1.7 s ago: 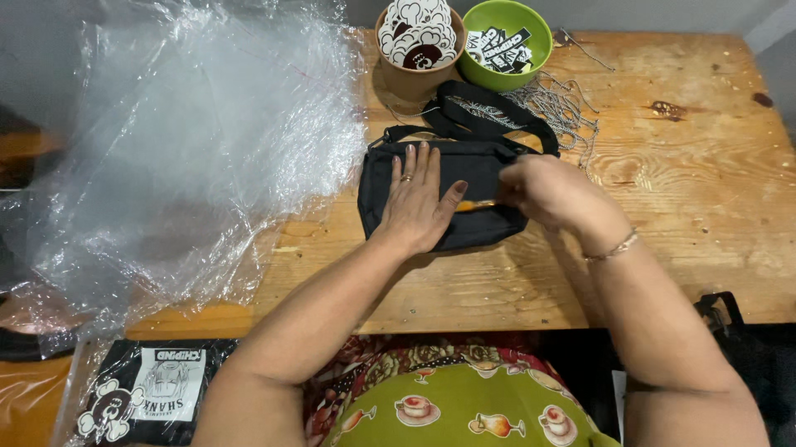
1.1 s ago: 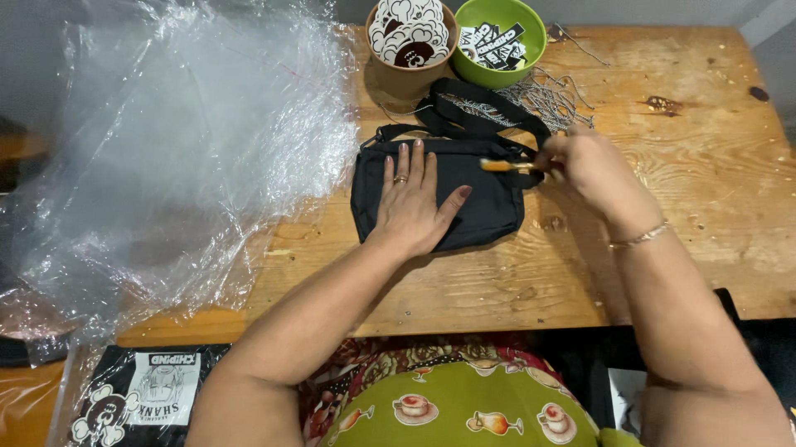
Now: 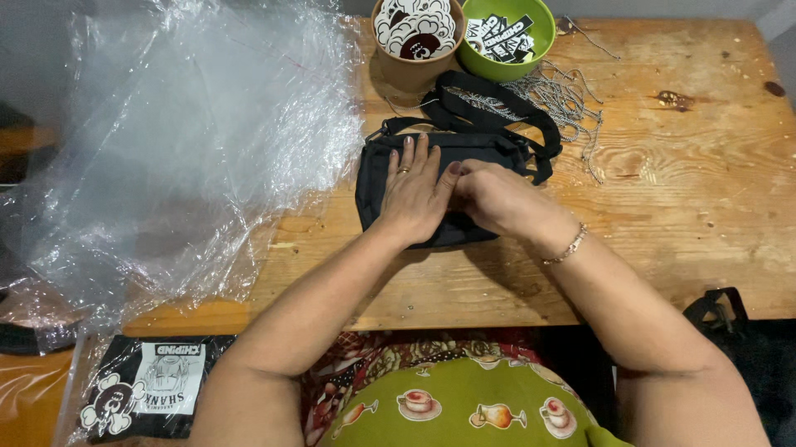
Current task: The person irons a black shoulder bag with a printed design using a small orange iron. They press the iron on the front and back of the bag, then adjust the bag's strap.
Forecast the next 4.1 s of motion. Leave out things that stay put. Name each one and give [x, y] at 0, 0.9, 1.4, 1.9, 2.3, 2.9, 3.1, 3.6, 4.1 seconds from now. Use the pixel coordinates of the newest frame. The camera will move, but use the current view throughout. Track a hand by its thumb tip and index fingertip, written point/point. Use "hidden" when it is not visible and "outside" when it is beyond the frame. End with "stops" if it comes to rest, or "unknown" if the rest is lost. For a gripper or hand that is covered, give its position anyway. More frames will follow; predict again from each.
orange toothbrush: hidden [552, 179] [520, 184] [412, 200] [403, 193] [432, 120] [419, 166] [439, 175] [512, 166]
left hand: [459, 167]/[435, 152] [470, 182]/[437, 148] [472, 204]/[444, 157] [485, 211]/[463, 201] [489, 213]/[465, 174] [492, 216]/[463, 172] [494, 219]/[464, 167] [455, 170]/[424, 121] [451, 159]/[412, 122]
right hand: [455, 207]/[447, 204] [584, 182]/[571, 178] [542, 183]/[538, 181] [430, 187]/[428, 183] [421, 180]/[414, 174] [450, 119]/[451, 115] [441, 160]/[435, 154] [455, 179]/[457, 173] [536, 176]/[530, 159]

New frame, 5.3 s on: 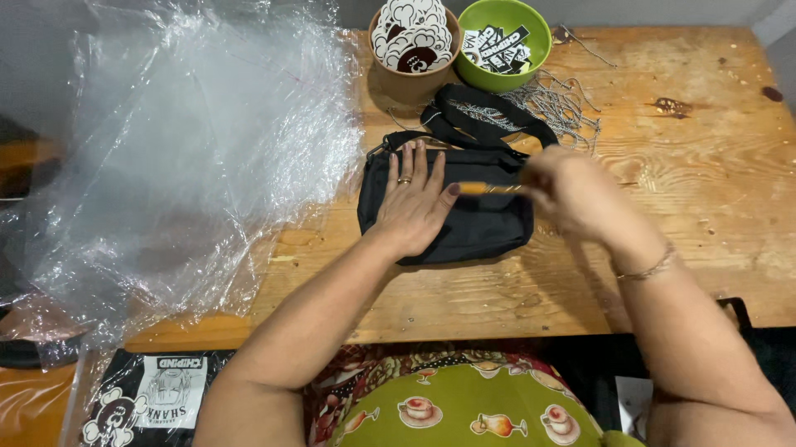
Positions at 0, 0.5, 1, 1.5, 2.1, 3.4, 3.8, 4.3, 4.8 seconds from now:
orange toothbrush: [507, 189] [489, 186] [549, 179] [514, 174] [528, 172] [482, 176] [514, 170] [515, 200] [547, 223]
left hand: [461, 185]/[443, 156] [453, 181]/[429, 146] [451, 182]/[426, 145] [445, 177]/[421, 141] [431, 169]/[404, 126] [439, 168]/[420, 132] [455, 180]/[454, 156] [462, 192]/[454, 162] [466, 210]/[456, 164]
right hand: [526, 195]/[528, 187] [509, 195]/[511, 184] [573, 177]/[575, 178] [532, 182]/[530, 173] [550, 174]/[547, 168] [498, 183]/[497, 175] [534, 173]/[531, 165] [539, 203]/[533, 202] [570, 223]/[567, 228]

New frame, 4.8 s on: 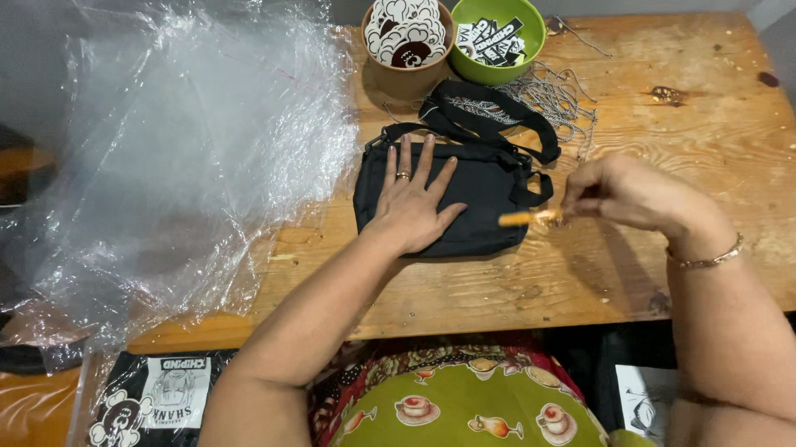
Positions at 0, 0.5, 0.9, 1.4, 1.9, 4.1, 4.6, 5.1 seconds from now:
black shoulder bag with printed patch: [443, 199] [442, 198] [444, 197] [446, 198] [447, 201] [723, 69] [548, 140] [448, 236]
orange toothbrush: [547, 215] [550, 212] [553, 209] [567, 156] [525, 164] hidden [732, 136] [530, 185]
left hand: [465, 204]/[455, 158] [452, 168]/[452, 158] [457, 170]/[447, 159] [462, 207]/[448, 158] [460, 194]/[405, 137] [486, 203]/[482, 182] [431, 151]/[374, 75] [461, 167]/[419, 173]
right hand: [571, 214]/[568, 218] [440, 219]/[441, 217] [580, 208]/[578, 202] [591, 162]/[593, 161] [536, 173]/[540, 163] [771, 78]/[785, 66] [650, 134]/[670, 110] [517, 205]/[537, 188]

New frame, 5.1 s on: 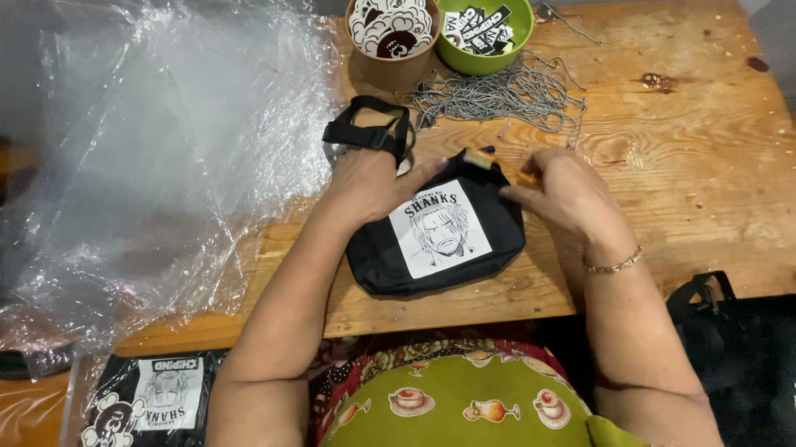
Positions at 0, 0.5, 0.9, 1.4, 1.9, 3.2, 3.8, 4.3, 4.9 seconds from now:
black shoulder bag with printed patch: [437, 230] [446, 225] [450, 200] [446, 201] [446, 207] [442, 191] stops
orange toothbrush: [519, 176] [496, 151] [534, 120] [472, 158] [459, 179] [515, 152] [452, 179] [463, 167] [547, 164]
left hand: [446, 159]/[406, 166] [397, 174]/[379, 175] [397, 184]/[369, 171] [400, 193]/[414, 159] [408, 198]/[412, 158] [450, 237]/[405, 146] [452, 238]/[406, 148] [450, 237]/[403, 146] [452, 235]/[422, 151]
right hand: [506, 197]/[525, 179] [500, 172]/[502, 158] [515, 149]/[536, 129] [488, 167]/[483, 160] [480, 182]/[469, 178] [531, 165]/[527, 153] [462, 190]/[458, 179] [475, 179]/[468, 170] [565, 171]/[569, 172]

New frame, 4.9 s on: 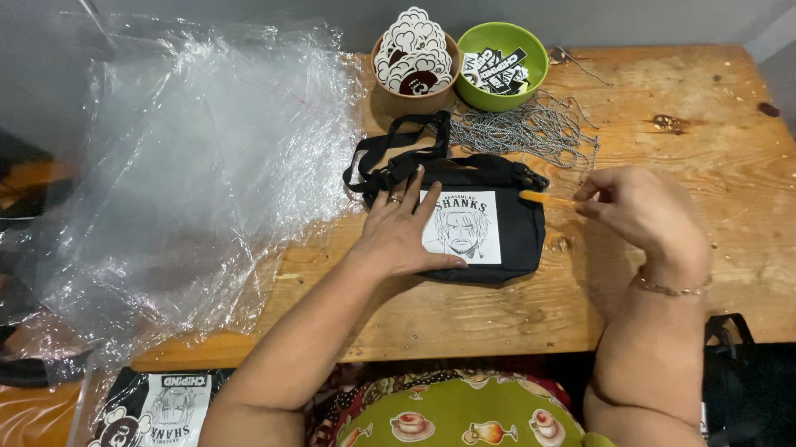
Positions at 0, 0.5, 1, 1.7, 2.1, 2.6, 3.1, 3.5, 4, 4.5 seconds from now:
orange toothbrush: [562, 201] [592, 173] [555, 192] [562, 213] stops
left hand: [466, 265]/[439, 182] [461, 273]/[427, 197] [444, 215]/[436, 188] [438, 204]/[435, 186] [440, 203]/[439, 190] [435, 206]/[436, 193] [432, 196]/[438, 186] [412, 184]/[417, 163] [417, 190]/[420, 188] [424, 169]/[425, 160]
right hand: [579, 208]/[583, 208] [605, 185]/[609, 180] [560, 196]/[562, 189] [453, 166]/[454, 161] [454, 163]/[452, 156] [767, 94]/[718, 115] [457, 185]/[455, 164] [529, 171]/[526, 158] [440, 164]/[429, 154] [440, 167]/[439, 160]

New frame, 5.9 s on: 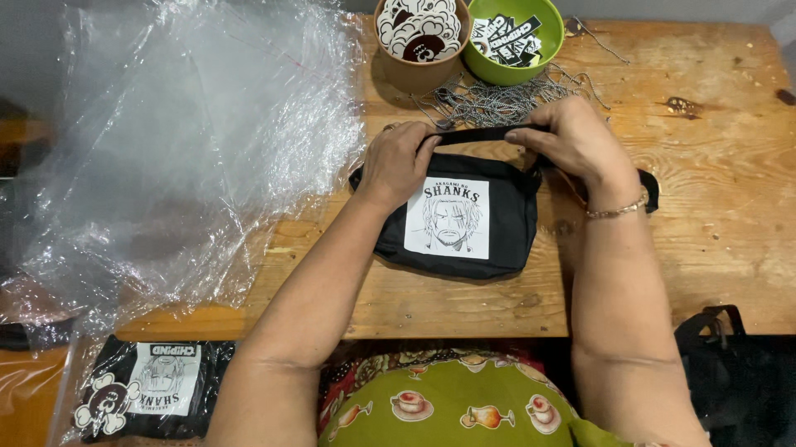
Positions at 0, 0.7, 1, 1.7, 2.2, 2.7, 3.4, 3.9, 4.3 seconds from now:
black shoulder bag with printed patch: [448, 214] [447, 212] [445, 213] [449, 208] [448, 209] [449, 211] [449, 211] [434, 230] [436, 216]
left hand: [436, 138]/[434, 139] [426, 132]/[415, 147] [423, 134]/[412, 151] [490, 148]/[486, 150] [445, 127]/[443, 148] [498, 161]/[487, 161] [490, 171]/[484, 140] [449, 134]/[445, 141] [425, 105]/[424, 109]
right hand: [510, 138]/[518, 151] [587, 124]/[600, 153] [639, 100]/[641, 141] [507, 125]/[516, 156] [564, 128]/[564, 150] [486, 151]/[495, 180] [493, 156]/[500, 171] [514, 147]/[521, 160] [529, 122]/[541, 144]

